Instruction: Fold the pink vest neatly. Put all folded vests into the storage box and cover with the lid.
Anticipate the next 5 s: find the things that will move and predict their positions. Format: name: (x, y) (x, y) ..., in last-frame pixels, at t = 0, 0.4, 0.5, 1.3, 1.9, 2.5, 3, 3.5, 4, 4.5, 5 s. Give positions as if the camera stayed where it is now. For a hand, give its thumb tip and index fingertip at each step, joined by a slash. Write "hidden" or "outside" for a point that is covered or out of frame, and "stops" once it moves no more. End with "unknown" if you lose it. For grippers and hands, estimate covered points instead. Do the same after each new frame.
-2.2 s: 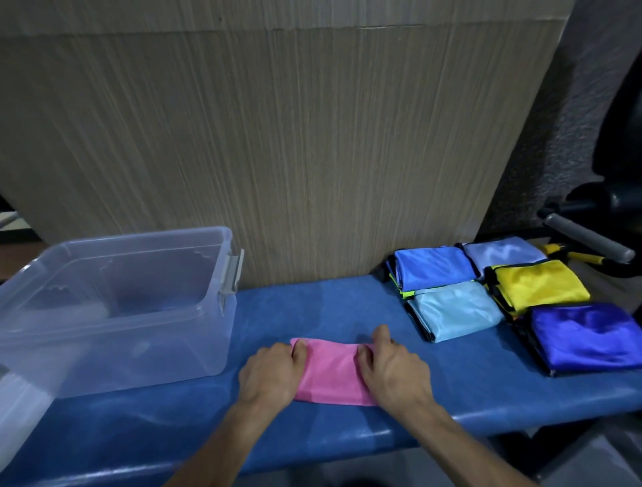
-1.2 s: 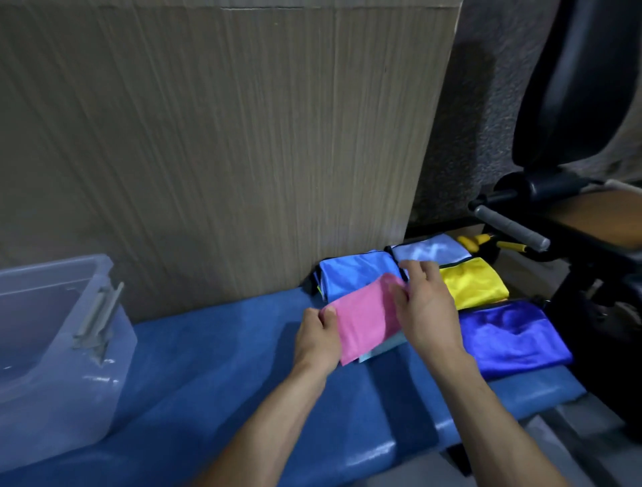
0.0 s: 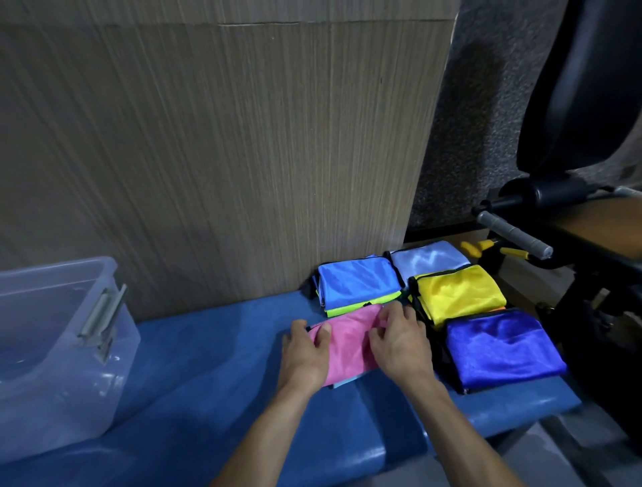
pink folded vest: (350, 344) (344, 337) (343, 327) (368, 319) (374, 332) (344, 343) (337, 344) (212, 301) outside outside outside
turquoise folded vest: (348, 380) (349, 364) (350, 354) (413, 269) (406, 274) (297, 316) (274, 329) outside outside outside outside
blue and lime folded vests: (357, 283) (357, 283) (357, 283) (357, 283) (353, 285) (320, 382) (313, 387) (181, 373) outside outside outside
left hand: (323, 323)/(309, 327) (330, 319)/(327, 321) (323, 310)/(324, 312) (338, 281)/(348, 299) (339, 299)/(330, 287) (323, 353)/(320, 346) (301, 364)/(303, 372) (170, 336)/(186, 342) outside outside outside
right hand: (375, 330)/(384, 322) (367, 322)/(390, 317) (365, 316)/(382, 325) (384, 298)/(385, 293) (386, 302)/(382, 304) (346, 313)/(349, 320) (339, 315)/(345, 342) (198, 262)/(211, 271) outside outside outside

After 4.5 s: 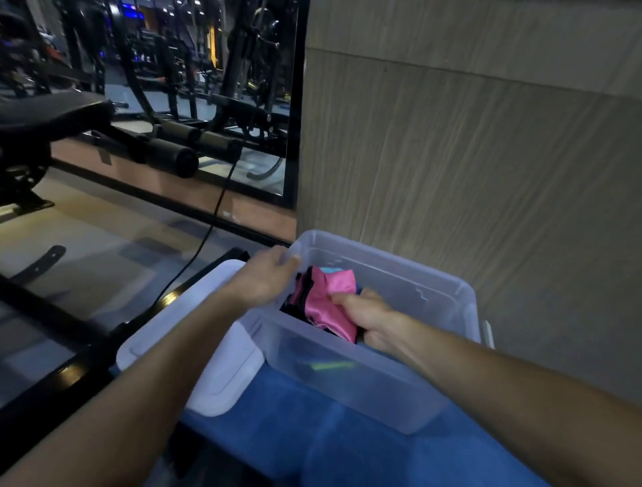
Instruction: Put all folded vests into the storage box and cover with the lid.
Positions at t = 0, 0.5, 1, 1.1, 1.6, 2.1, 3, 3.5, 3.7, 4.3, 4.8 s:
pink folded vest: (326, 301) (314, 312) (323, 326) (325, 316) (334, 321) hidden hidden hidden hidden hidden hidden
turquoise folded vest: (329, 271) (324, 284) hidden hidden hidden hidden hidden hidden hidden hidden hidden
blue and lime folded vests: (329, 356) (312, 369) (307, 368) (306, 369) (311, 378) stops
left hand: (297, 255)/(291, 269) (271, 271)/(281, 270) (348, 325)/(343, 316) (334, 337)/(319, 325) (321, 317)/(329, 296) outside outside outside outside outside outside
right hand: (326, 301)/(333, 299) (319, 316)/(312, 325) (317, 311)/(321, 321) (326, 307)/(332, 319) (365, 319)/(382, 330) outside outside outside outside outside outside

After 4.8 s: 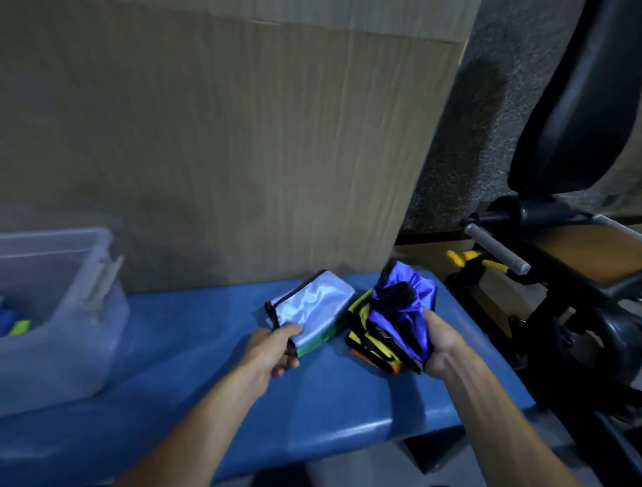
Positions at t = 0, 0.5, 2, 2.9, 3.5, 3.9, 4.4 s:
purple folded vest: (403, 309) (243, 366) outside outside outside outside outside
yellow and orange folded vests: (371, 336) (216, 398) outside outside (24, 397) stops
pale blue and green folded vests: (312, 309) (164, 406) outside outside outside outside outside
left hand: (302, 332)/(294, 342) (170, 444)/outside outside outside outside outside outside
right hand: (392, 310)/(378, 318) (245, 360)/(238, 372) outside outside outside/(15, 266) outside outside

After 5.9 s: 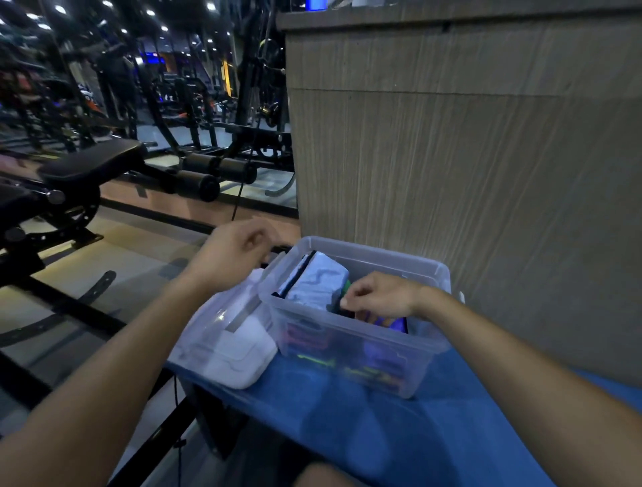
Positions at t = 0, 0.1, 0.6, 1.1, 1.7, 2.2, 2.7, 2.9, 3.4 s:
pink folded vest: (306, 336) (306, 336) (306, 336) (306, 336) (306, 336) (306, 336) (306, 336) (306, 336) (435, 408)
blue and lime folded vests: (316, 358) (316, 358) (316, 358) (316, 358) (316, 358) (316, 358) (316, 358) (316, 358) (433, 430)
purple folded vest: (386, 329) (386, 329) (386, 329) (386, 329) (386, 329) (386, 329) (386, 329) (386, 329) outside
yellow and orange folded vests: (371, 375) (371, 375) (371, 375) (371, 375) (371, 375) (371, 375) (371, 375) (371, 375) (509, 461)
white plastic lid: (229, 331) (229, 331) (220, 338) (182, 249) (370, 289) (359, 280) (360, 284) (361, 285) (519, 354)
clear plastic storage box: (356, 315) (356, 315) (356, 315) (356, 315) (356, 315) (356, 315) (356, 315) (356, 326) (500, 404)
left hand: (268, 239)/(275, 249) (245, 278)/(249, 287) (212, 433)/(231, 386) (118, 284)/(108, 279) (249, 301)/(274, 279) (281, 311)/(286, 260) (293, 272)/(285, 253) (293, 274)/(289, 275) (411, 315)/(406, 325)
right hand: (339, 303)/(348, 315) (339, 297)/(345, 308) (309, 336)/(301, 321) (281, 321)/(275, 316) (461, 280)/(448, 284) (438, 281)/(456, 294) (430, 291)/(449, 302) (432, 302)/(445, 318) (631, 389)/outside

